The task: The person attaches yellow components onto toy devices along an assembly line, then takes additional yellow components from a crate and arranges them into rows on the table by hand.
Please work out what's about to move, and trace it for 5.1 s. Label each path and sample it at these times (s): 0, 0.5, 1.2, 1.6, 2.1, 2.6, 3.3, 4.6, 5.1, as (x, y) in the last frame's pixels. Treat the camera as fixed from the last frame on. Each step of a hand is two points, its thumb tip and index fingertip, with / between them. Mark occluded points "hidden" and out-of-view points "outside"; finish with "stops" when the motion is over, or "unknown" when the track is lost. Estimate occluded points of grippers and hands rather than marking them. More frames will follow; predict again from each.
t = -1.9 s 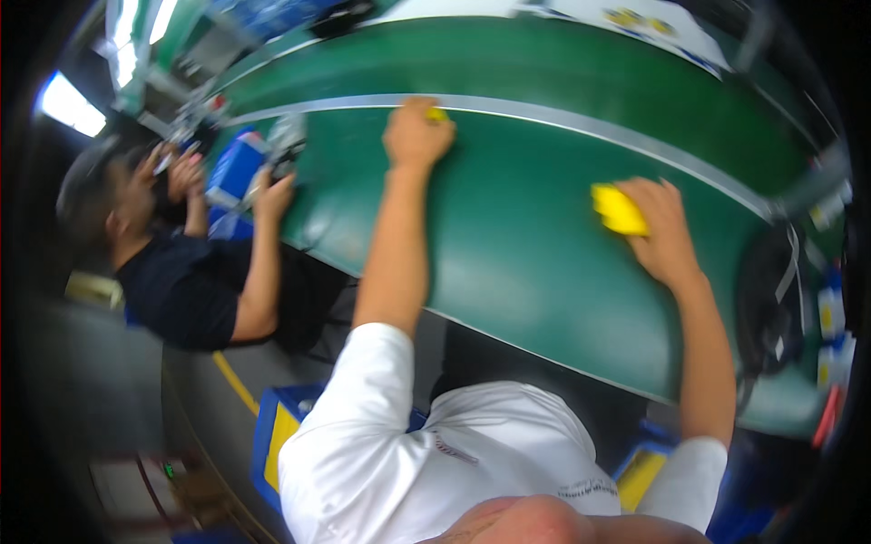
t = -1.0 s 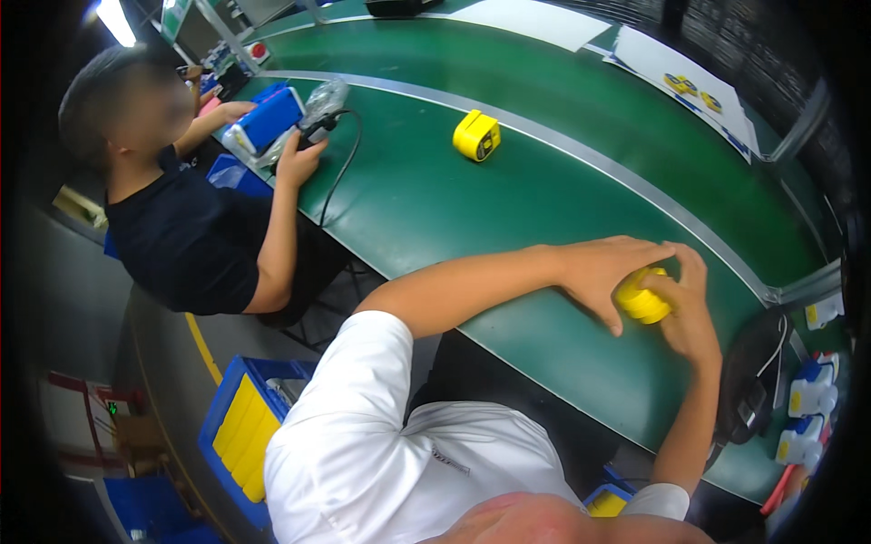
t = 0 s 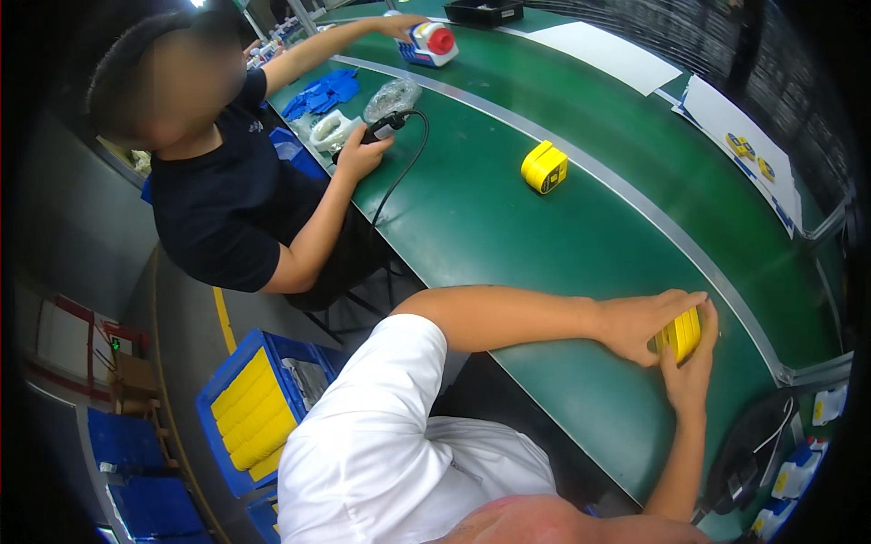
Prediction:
left hand: (657, 361)/(701, 293) (657, 335)/(689, 306) (664, 334)/(687, 303) (672, 359)/(700, 313) (668, 338)/(691, 306) (671, 344)/(699, 299) (666, 338)/(694, 303) (659, 342)/(683, 306) (668, 334)/(686, 300)
right hand: (669, 344)/(707, 299) (677, 338)/(701, 300) (679, 335)/(699, 300) (676, 332)/(709, 293) (680, 334)/(701, 303) (676, 335)/(704, 296) (678, 332)/(710, 294) (667, 341)/(692, 309) (681, 332)/(697, 300)

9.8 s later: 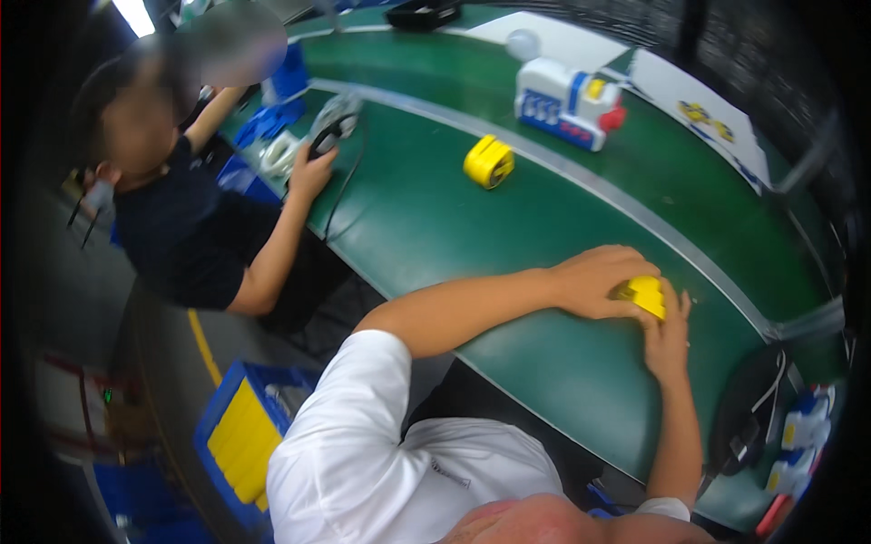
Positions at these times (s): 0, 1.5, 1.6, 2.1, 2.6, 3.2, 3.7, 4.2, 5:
stack of yellow plastic components: (644, 295) (746, 343) (732, 336) (699, 310) (691, 311) (670, 290) (662, 281) (661, 268) (680, 169)
white and blue toy device with red nozzle: (568, 105) (678, 234) (678, 235) (678, 234) (679, 238) (672, 227) (665, 221) (659, 218) (689, 151)
left hand: (635, 312)/(656, 267) (645, 245)/(620, 181) (648, 250)/(623, 189) (654, 251)/(629, 188) (658, 251)/(630, 185) (660, 254)/(632, 186) (662, 258)/(635, 189) (658, 260)/(634, 191) (638, 225)/(640, 220)
right hand: (642, 309)/(662, 278) (665, 282)/(688, 264) (660, 290)/(685, 269) (664, 290)/(693, 265) (660, 287)/(700, 257) (668, 276)/(707, 262) (688, 284)/(700, 268) (673, 273)/(692, 260) (661, 161)/(716, 170)

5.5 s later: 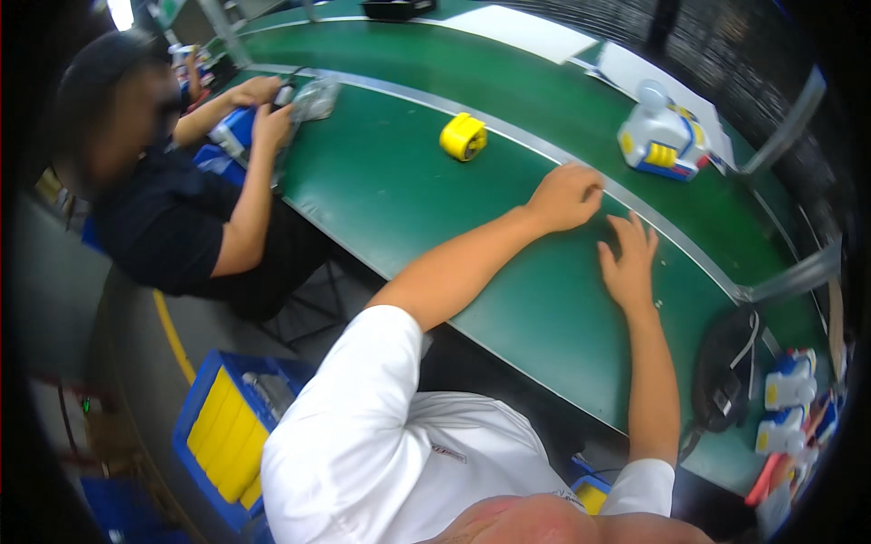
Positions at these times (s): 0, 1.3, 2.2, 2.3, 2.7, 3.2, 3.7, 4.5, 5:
stack of yellow plastic components: (463, 137) (602, 232) stops
left hand: (592, 188)/(590, 183) (587, 235)/(609, 190) (592, 252)/(616, 208) (592, 250)/(614, 212) (600, 253)/(615, 219) (600, 229)/(609, 217) (602, 227)/(605, 209) (603, 233)/(605, 208) (604, 242)/(608, 206)
right hand: (603, 247)/(611, 220) (604, 259)/(620, 208) (605, 252)/(630, 207) (607, 251)/(631, 207) (605, 249)/(627, 209) (605, 253)/(619, 216) (602, 253)/(615, 218) (601, 254)/(617, 215) (608, 252)/(637, 205)

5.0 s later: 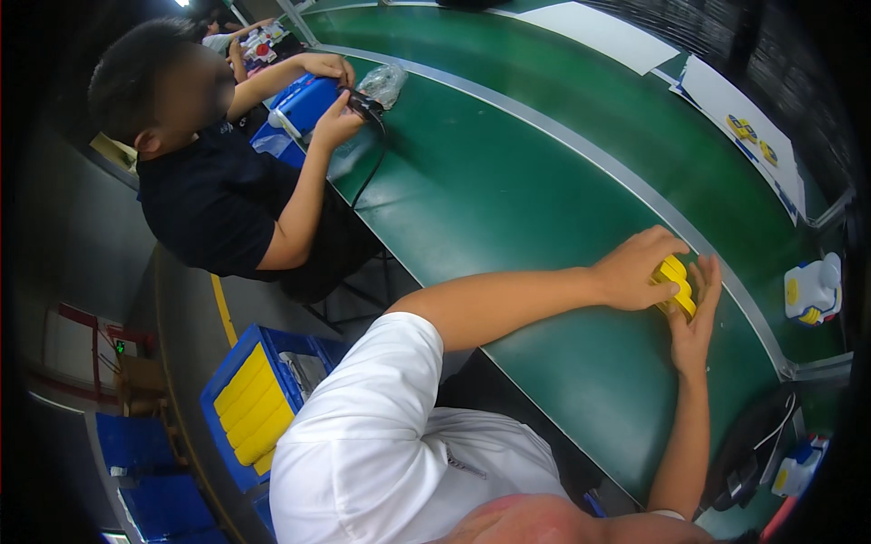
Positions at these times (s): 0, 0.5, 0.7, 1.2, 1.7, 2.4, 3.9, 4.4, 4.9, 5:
stack of yellow plastic components: (674, 286) (673, 288) (673, 291) (679, 285) (682, 286) (680, 288) (651, 267) (655, 252) (656, 251) (664, 258)
left hand: (670, 290)/(681, 250) (668, 297)/(682, 255) (668, 301)/(682, 260) (673, 292)/(683, 261) (672, 293)/(684, 265) (668, 289)/(687, 266) (693, 373)/(738, 263) unknown
right hand: (672, 301)/(710, 254) (670, 296)/(710, 252) (668, 301)/(705, 256) (675, 293)/(708, 253) (671, 294)/(706, 254) (673, 296)/(710, 256) (633, 286)/(662, 254) (646, 276)/(674, 246) stops

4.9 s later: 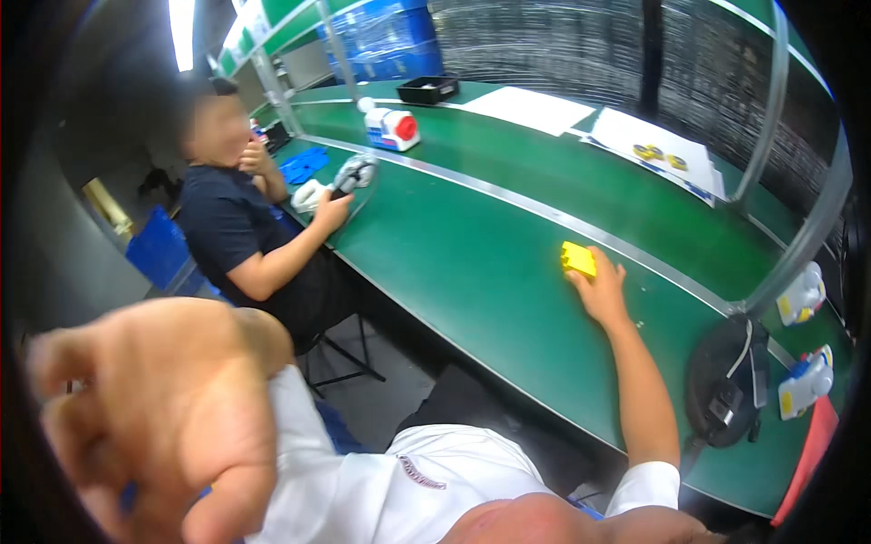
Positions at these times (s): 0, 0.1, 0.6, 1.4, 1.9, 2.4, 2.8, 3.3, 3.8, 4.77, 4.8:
stack of yellow plastic components: (578, 260) (586, 263) (601, 262) (601, 277) (595, 273) (556, 304) (585, 341) (595, 335) (614, 313) (609, 271) (609, 270)
left hand: (218, 530)/(199, 526) (294, 475)/(283, 451) (600, 267)/(605, 244) (598, 279)/(603, 260) (583, 247)/(589, 249) (588, 249)/(587, 252) (598, 257)/(595, 258) (597, 263)/(596, 262) (595, 263)/(595, 262) (529, 181)/(526, 170) (516, 171)/(509, 162)
right hand: (575, 277)/(594, 249) (577, 276)/(596, 248) (595, 273)/(611, 245) (593, 285)/(612, 260) (587, 287)/(600, 260) (565, 330)/(567, 283) (600, 355)/(585, 319) (603, 350)/(590, 315) (609, 332)/(616, 272) (607, 284)/(623, 252) (607, 285)/(622, 252)

